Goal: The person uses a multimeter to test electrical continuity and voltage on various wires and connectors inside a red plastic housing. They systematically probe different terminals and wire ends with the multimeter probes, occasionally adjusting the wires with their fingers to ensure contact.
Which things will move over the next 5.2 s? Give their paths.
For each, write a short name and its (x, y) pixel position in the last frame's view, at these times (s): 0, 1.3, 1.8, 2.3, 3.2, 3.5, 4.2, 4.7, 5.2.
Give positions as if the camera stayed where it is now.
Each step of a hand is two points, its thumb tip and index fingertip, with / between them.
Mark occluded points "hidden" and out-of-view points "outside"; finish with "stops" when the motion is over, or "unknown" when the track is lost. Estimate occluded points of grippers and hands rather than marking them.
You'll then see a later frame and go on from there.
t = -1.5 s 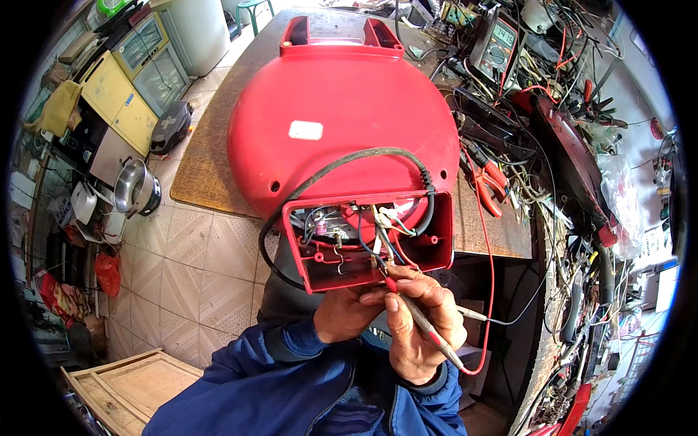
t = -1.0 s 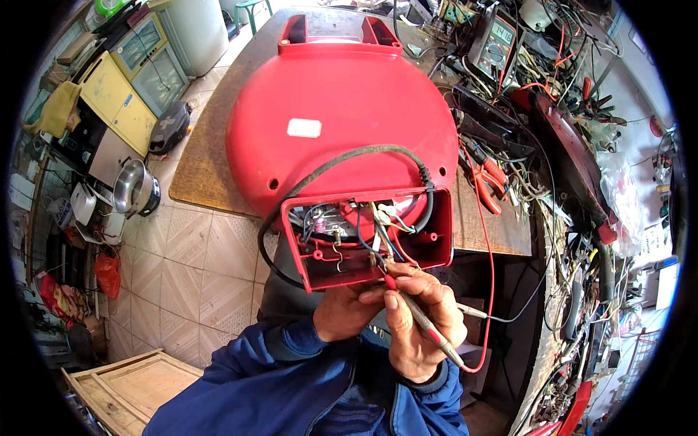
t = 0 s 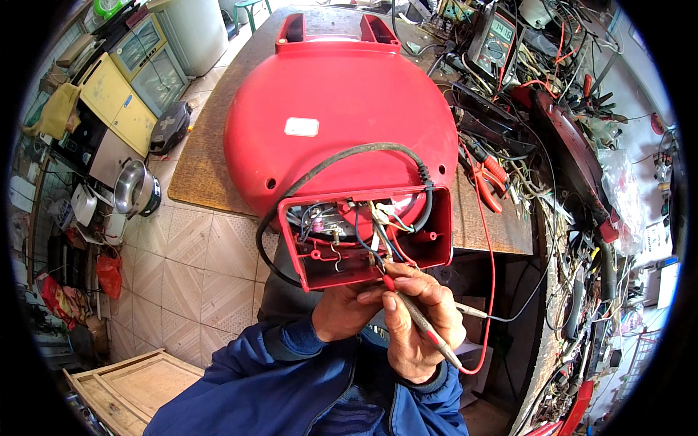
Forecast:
red-tipped multimeter probe: (422, 322) (421, 322) (423, 330) (435, 336) (436, 324) (434, 313) (444, 316) (443, 312) (440, 303)
black-tipped multimeter probe: (446, 303) (446, 303) (445, 303) (443, 301) (434, 309) (430, 305) (443, 305) (440, 301) (436, 295)
small black switch: hidden hidden hidden (397, 281) (404, 286) (403, 283) (411, 283) (409, 276) (407, 270)
wire with metal spade connector: (335, 234) (335, 234) (335, 234) (335, 234) (335, 234) (335, 234) (373, 259) (387, 253) (396, 247)
left hand: (393, 297)/(404, 272) (393, 295)/(403, 271) (393, 296)/(404, 271) (395, 285)/(406, 269) (393, 287)/(407, 270) (396, 292)/(408, 274) (362, 260)/(382, 252) (379, 254)/(390, 244) (386, 249)/(402, 240)
right hand: (382, 295)/(398, 282) (382, 298)/(398, 282) (383, 308)/(401, 290) (437, 316)/(414, 311) (415, 300)/(418, 285) (404, 297)/(406, 282) (410, 296)/(418, 277) (410, 292)/(414, 271) (400, 283)/(411, 261)

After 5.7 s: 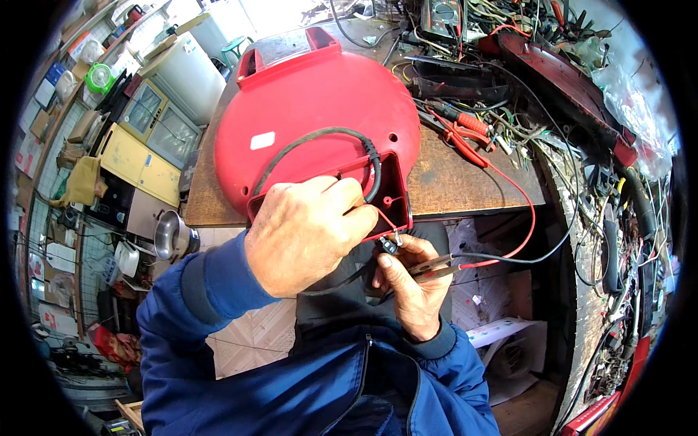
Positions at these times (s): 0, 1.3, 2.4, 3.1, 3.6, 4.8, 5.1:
red-tipped multimeter probe: (429, 276) (425, 297) (442, 286) (446, 296) (443, 288) (429, 283) (422, 288)
black-tipped multimeter probe: (424, 266) (422, 287) (437, 274) (443, 283) (439, 277) (425, 273) (418, 275)
small black switch: (387, 245) (388, 261) (396, 258) (394, 257) (396, 257) (390, 243) (389, 246)
wire with metal spade connector: hidden (369, 218) (318, 217) (313, 214) (320, 221) (378, 225) (379, 226)
left hand: (349, 228)/(360, 217) (347, 213)/(359, 203) (298, 207)/(299, 198) (297, 212)/(298, 197) (304, 214)/(306, 203) (350, 226)/(357, 214) (345, 231)/(359, 214)
right hand: (381, 260)/(391, 237) (376, 276)/(402, 260) (403, 272)/(411, 253) (405, 278)/(410, 248) (402, 274)/(410, 249) (381, 258)/(398, 239) (376, 261)/(400, 244)

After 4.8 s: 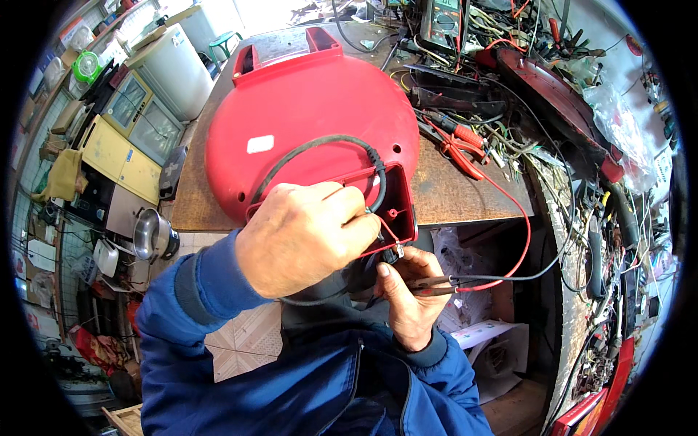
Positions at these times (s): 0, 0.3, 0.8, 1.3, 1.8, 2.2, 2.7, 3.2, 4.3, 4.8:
red-tipped multimeter probe: (426, 292) (420, 297) (420, 302) (421, 298) (426, 286) (433, 297) (439, 300) (470, 304) (473, 204) (458, 196)
black-tipped multimeter probe: (423, 282) (416, 284) (416, 289) (418, 287) (422, 276) (428, 285) (434, 290) (460, 295) (422, 194) (408, 194)
wire with metal spade connector: (380, 237) (381, 236) (379, 234) (376, 232) (298, 224) (295, 207) (294, 199) (333, 200) (330, 208) (323, 207)
left hand: (355, 237)/(361, 225) (348, 243)/(364, 226) (356, 242)/(367, 226) (347, 233)/(356, 219) (289, 215)/(289, 209) (292, 205)/(289, 199) (294, 204)/(297, 189) (329, 205)/(337, 190) (315, 222)/(327, 194) (317, 209)/(330, 184)
right hand: (380, 268)/(397, 249) (374, 270)/(398, 254) (374, 275)/(400, 260) (379, 273)/(403, 255) (381, 272)/(395, 252) (409, 276)/(409, 259) (439, 272)/(417, 266) (476, 285)/(434, 280) (422, 191)/(414, 189) (403, 196)/(394, 186)

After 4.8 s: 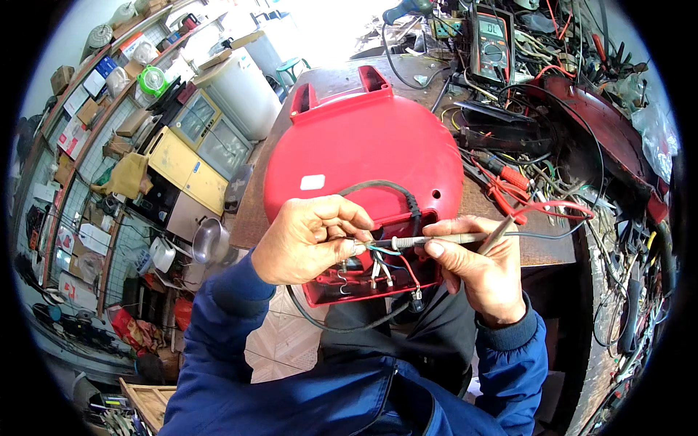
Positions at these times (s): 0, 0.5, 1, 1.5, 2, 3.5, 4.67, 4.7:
red-tipped multimeter probe: (486, 244) (482, 242) (486, 234) (486, 233) (484, 219) (483, 320) (494, 296) (494, 296)
black-tipped multimeter probe: (438, 240) (431, 234) (434, 225) (434, 223) (431, 214) (430, 182) stops
wire with metal spade connector: (362, 244) (360, 237) (369, 227) (373, 226) (376, 223) (386, 212) stops
left hand: (357, 245)/(370, 224) (350, 241)/(367, 222) (359, 230)/(378, 217) (359, 229)/(391, 217) (373, 228)/(391, 217) (386, 214)/(392, 220) (384, 213)/(385, 222) (383, 214)/(385, 222)
right hand: (431, 242)/(427, 231) (428, 235)/(427, 224) (441, 224)/(437, 214) (440, 222)/(438, 211) (436, 211)/(433, 203) (453, 311)/(457, 300) (465, 285)/(466, 268) (466, 285)/(465, 267)

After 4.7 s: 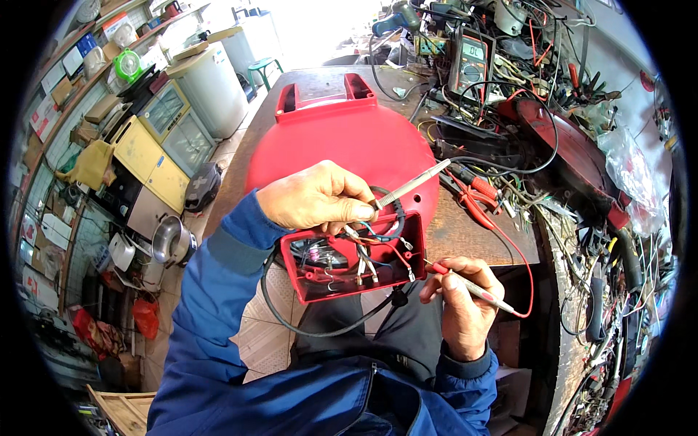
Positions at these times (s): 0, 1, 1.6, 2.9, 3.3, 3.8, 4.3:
red-tipped multimeter probe: (473, 288) (467, 280) (457, 277) (454, 320) (462, 309) (451, 307) (464, 305)
right hand: (448, 278)/(446, 263) (430, 268)/(428, 253) (422, 266)/(420, 254) (410, 307)/(421, 288) (421, 298)/(421, 282) (417, 298)/(415, 282) (430, 295)/(429, 280)

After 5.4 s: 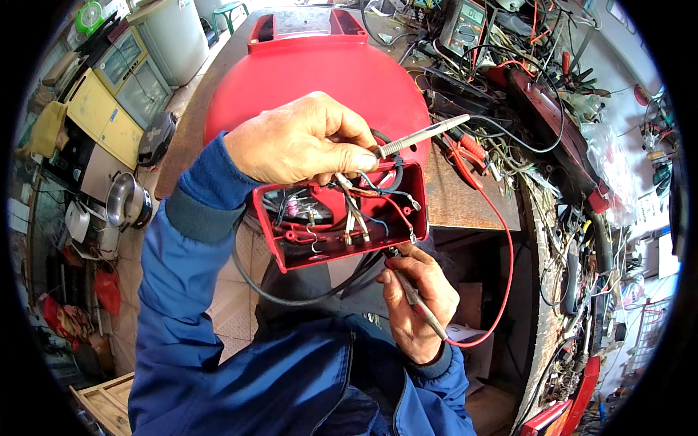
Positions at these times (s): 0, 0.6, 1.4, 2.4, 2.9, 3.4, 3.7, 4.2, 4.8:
red-tipped multimeter probe: (417, 302) (413, 306) (414, 306) (411, 304) (405, 305) (502, 264) (492, 187) (496, 202) (491, 257)
black-tipped multimeter probe: (421, 135) (423, 136) (422, 134) (421, 136) (415, 138) (427, 140) (431, 151) (446, 164) (446, 215)
wire with metal spade connector: (371, 155) (373, 155) (372, 155) (370, 157) (365, 161) (373, 161) (372, 167) (346, 192) (352, 202)
left hand: (377, 163)/(370, 168) (379, 163)/(375, 167) (379, 163)/(372, 168) (370, 169)/(367, 172) (364, 168)/(366, 172) (373, 172)/(376, 171) (372, 173)/(373, 169) (332, 198)/(341, 185) (340, 203)/(355, 188)
right hand: (384, 273)/(398, 260) (394, 274)/(407, 263) (401, 274)/(412, 263) (393, 272)/(409, 264) (389, 270)/(404, 264) (474, 236)/(459, 225) (454, 150)/(437, 139) (479, 159)/(464, 160) (478, 213)/(458, 210)

